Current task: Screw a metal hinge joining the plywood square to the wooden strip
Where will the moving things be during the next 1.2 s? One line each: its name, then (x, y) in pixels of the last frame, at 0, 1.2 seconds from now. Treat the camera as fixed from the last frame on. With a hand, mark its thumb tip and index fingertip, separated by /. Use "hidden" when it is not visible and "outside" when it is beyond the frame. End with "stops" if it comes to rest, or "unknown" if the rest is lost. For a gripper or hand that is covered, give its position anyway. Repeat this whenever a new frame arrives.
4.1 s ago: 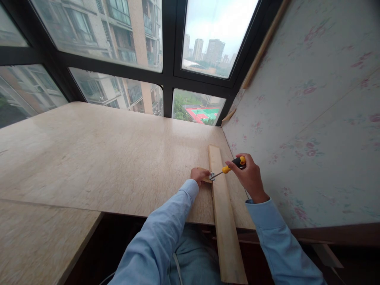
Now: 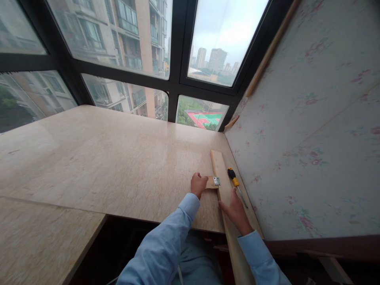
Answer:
left hand: (207, 178)/(203, 176) (203, 191)/(204, 192)
right hand: (220, 200)/(233, 185) (228, 202)/(226, 200)

